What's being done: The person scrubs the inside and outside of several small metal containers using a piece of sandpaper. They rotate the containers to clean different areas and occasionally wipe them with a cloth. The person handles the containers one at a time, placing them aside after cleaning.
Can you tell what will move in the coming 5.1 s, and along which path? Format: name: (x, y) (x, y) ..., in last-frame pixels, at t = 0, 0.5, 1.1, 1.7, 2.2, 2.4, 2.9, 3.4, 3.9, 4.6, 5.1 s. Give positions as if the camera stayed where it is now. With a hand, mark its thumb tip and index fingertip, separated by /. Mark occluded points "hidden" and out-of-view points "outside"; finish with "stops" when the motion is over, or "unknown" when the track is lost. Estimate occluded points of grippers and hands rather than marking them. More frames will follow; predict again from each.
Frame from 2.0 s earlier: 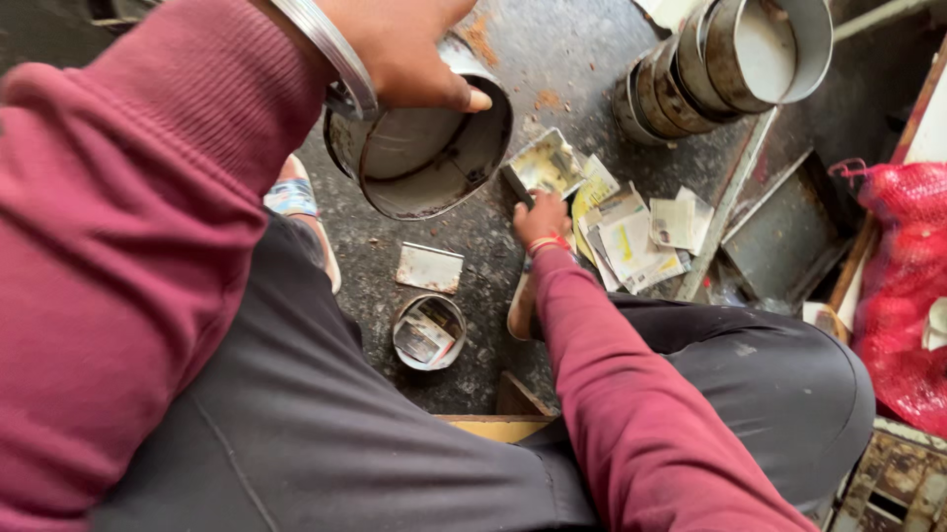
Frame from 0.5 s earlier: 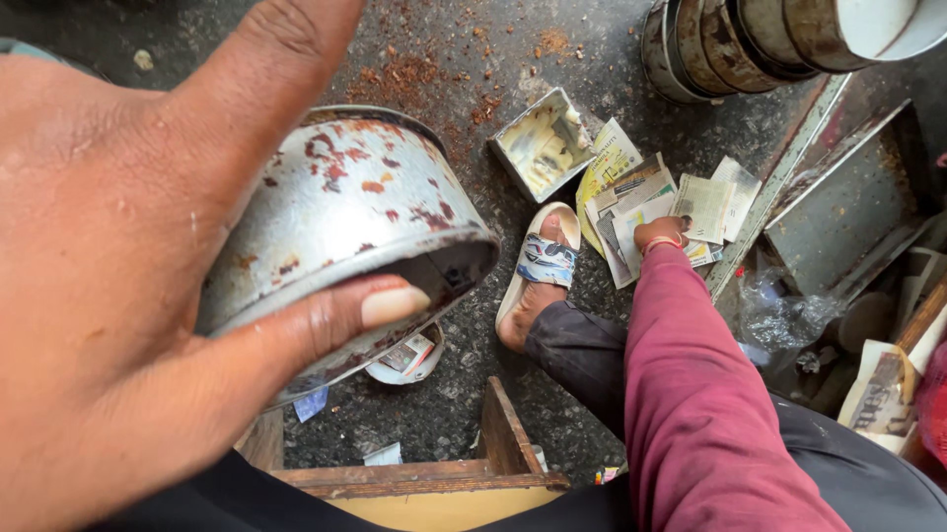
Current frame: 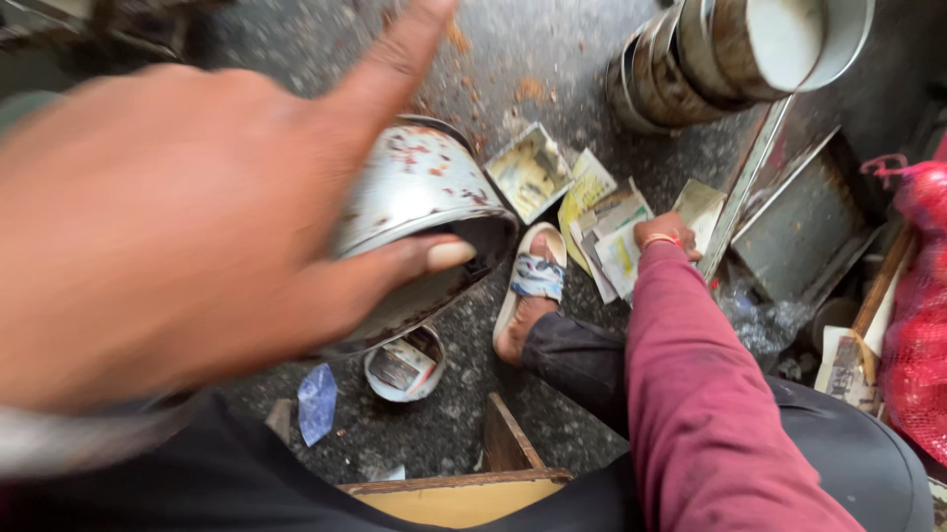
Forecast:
small round metal tin: (407, 229) (363, 480) outside outside hidden outside (471, 373) (230, 206) (6, 220) stops
piece of printed paper: (698, 214) hidden hidden hidden hidden hidden (440, 466) (220, 221) (15, 224) stops
large round metal tin: (792, 41) (792, 41) (792, 41) (792, 41) (792, 41) (792, 41) (792, 41) hidden hidden (809, 85) (797, 107)
left hand: (480, 269)/(468, 28) (432, 231)/outside (352, 437)/(373, 305) (373, 412)/(365, 272) outside/(427, 352) (414, 484)/(411, 336) (413, 350)/(324, 185) outside/(599, 285) outside/(565, 296) (535, 494)/(538, 290) (498, 481)/(519, 285)
right hand: (650, 223)/(668, 221) (840, 68)/outside (483, 510)/(440, 485) outside/(428, 458) outside/(446, 458) outside/(435, 465) (555, 281)/(528, 270) (296, 198)/(324, 204) (339, 211)/(349, 200) (767, 186)/(814, 147) (765, 177)/(785, 157)

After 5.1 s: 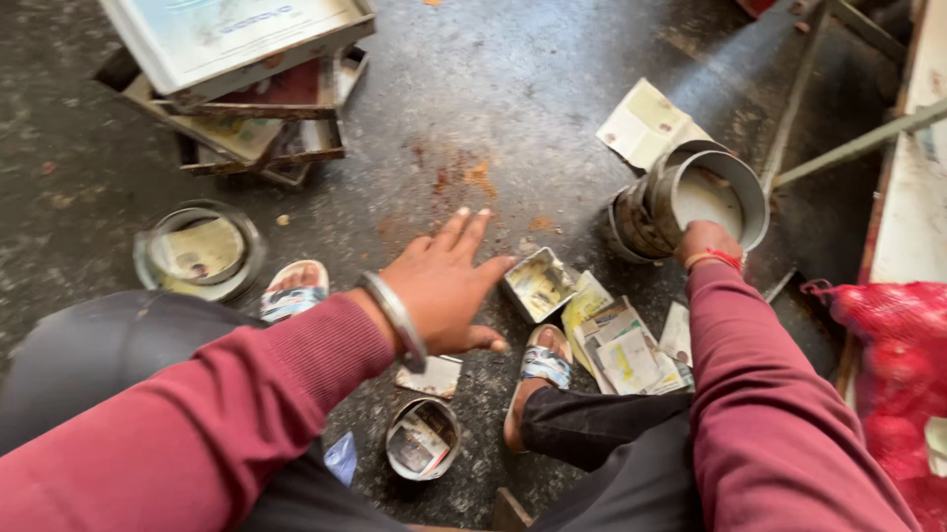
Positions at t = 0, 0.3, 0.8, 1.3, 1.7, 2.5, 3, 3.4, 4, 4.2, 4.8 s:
large round metal tin: (710, 204) (707, 173) (444, 300) (443, 138) (377, 209) (393, 298) (417, 248) (541, 188) (657, 157) (678, 173) (652, 180)
flat rectangular metal scraper: (429, 375) (429, 375) (429, 375) (429, 375) (429, 375) (435, 381) (464, 342) (759, 189) (623, 170) (616, 155) (608, 162)
left hand: (501, 345)/(506, 248) (495, 253)/(471, 166) (490, 245)/(462, 155) (441, 86)/(418, 78) (382, 148)/(369, 144) (408, 245)/(400, 222) (429, 172)/(399, 164) (501, 159)/(452, 136) (573, 162)/(541, 70) (593, 200)/(596, 107) (565, 179)/(549, 96)
right hand: (688, 244)/(699, 231) (734, 172)/(734, 175) (500, 285)/(485, 273) (453, 174)/(456, 175) (501, 253)/(511, 250) (447, 380)/(444, 353) (474, 326)/(487, 317) (743, 173)/(740, 158) (623, 150)/(625, 153) (621, 144)/(616, 159) (591, 133)/(588, 131)

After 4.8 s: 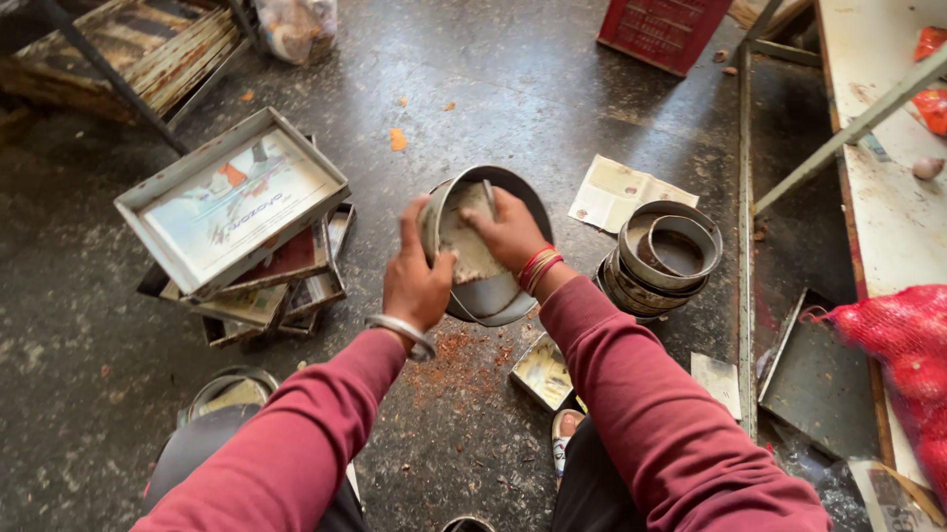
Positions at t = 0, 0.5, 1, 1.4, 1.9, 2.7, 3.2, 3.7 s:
large round metal tin: (487, 245) (476, 245) (465, 265) (472, 269) (465, 283) (446, 293) (441, 302) (411, 297)
flat rectangular metal scraper: (471, 233) (484, 221) (446, 266) (447, 256) (433, 311) (399, 292) (380, 293) (416, 304)
left hand: (449, 254)/(413, 193) (449, 237)/(422, 191) (434, 218)/(431, 187) (433, 216)/(442, 193) (443, 221)/(451, 203) (441, 235)/(437, 212) (438, 246)/(436, 216) (422, 237)/(402, 212)
right hand: (472, 208)/(473, 205) (502, 201)/(507, 195) (453, 226)/(455, 205) (466, 218)/(480, 190) (423, 281)/(427, 251) (400, 308)/(403, 294) (393, 307)/(385, 302) (449, 310)/(407, 316)

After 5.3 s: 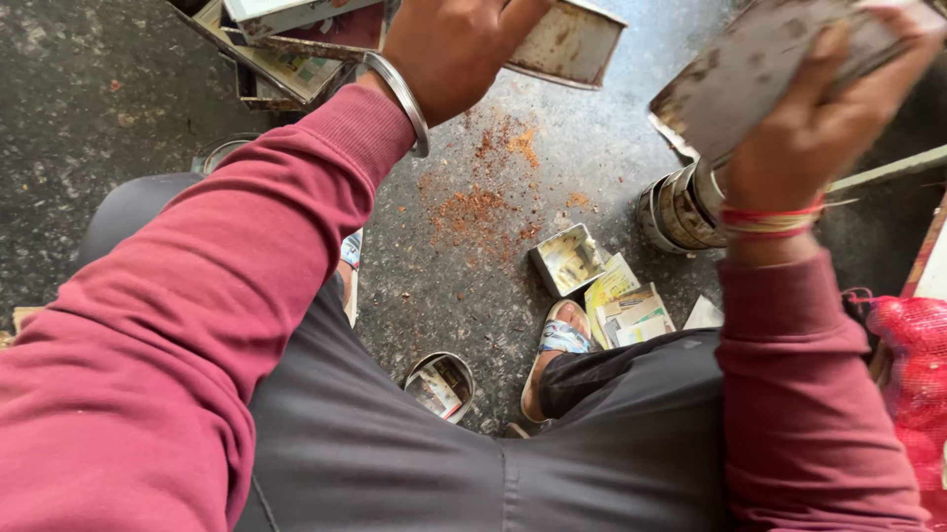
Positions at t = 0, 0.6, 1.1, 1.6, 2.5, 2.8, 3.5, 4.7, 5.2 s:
large round metal tin: hidden (545, 30) (491, 76) (488, 149) (463, 157) (458, 118) (438, 131) hidden (400, 160)
flat rectangular metal scraper: (769, 77) (614, 162) (669, 145) (627, 132) (652, 106) (596, 181) (577, 152) (602, 167) (470, 315)
right hand: (782, 46)/(804, 14) (618, 124)/(633, 110) (688, 103)/(697, 99) (643, 74)/(642, 81) (593, 52)/(652, 43) (488, 190)/(547, 143) (513, 165)/(560, 133) (596, 127)/(615, 121) (470, 305)/(466, 288)

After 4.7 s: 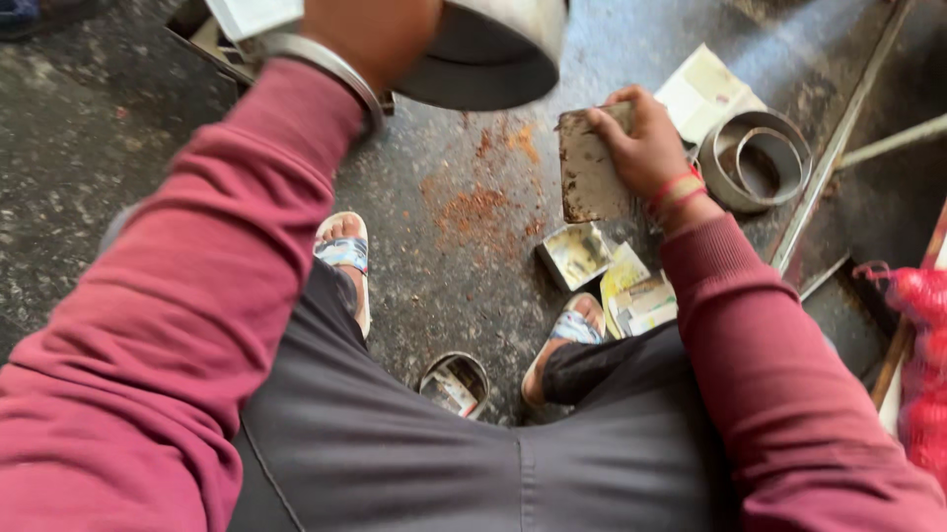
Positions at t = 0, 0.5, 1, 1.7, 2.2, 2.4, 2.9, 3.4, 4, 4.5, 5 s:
large round metal tin: hidden (403, 173) (455, 178) (453, 167) (522, 121) (582, 79) (643, 55) (649, 54) (654, 28) (657, 27) (656, 9)
flat rectangular metal scraper: (596, 163) (481, 320) (458, 308) stops
right hand: (588, 126)/(607, 120) (480, 312)/(475, 295) (560, 251)/(588, 231) (565, 245)/(577, 245) (655, 76)/(630, 90) (593, 163)/(553, 123) (647, 79)/(632, 15) (678, 45)/outside (650, 76)/(627, 15) (656, 83)/(642, 4) (658, 64)/outside

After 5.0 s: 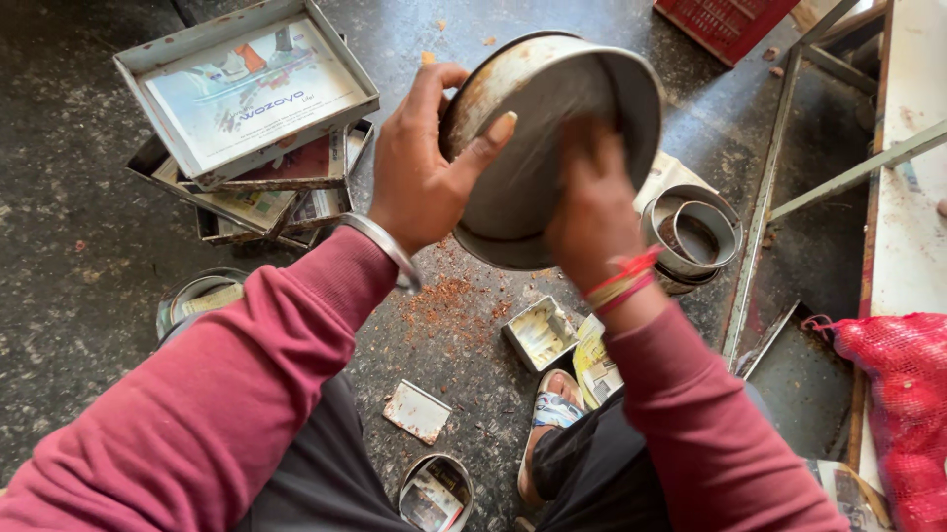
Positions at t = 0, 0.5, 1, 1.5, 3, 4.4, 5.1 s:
large round metal tin: (550, 151) (568, 157) (552, 149) (563, 155) (549, 164) (517, 155) (564, 92)
left hand: (508, 116)/(467, 85) (523, 129)/(484, 85) (505, 115)/(468, 80) (517, 134)/(485, 72) (520, 165)/(486, 88) (505, 136)/(464, 77) (514, 138)/(494, 96)
right hand: (567, 186)/(558, 122) (484, 208)/(533, 129) (481, 213)/(537, 129) (526, 225)/(482, 211) (428, 289)/(435, 232) (464, 274)/(462, 239) (493, 213)/(480, 178)

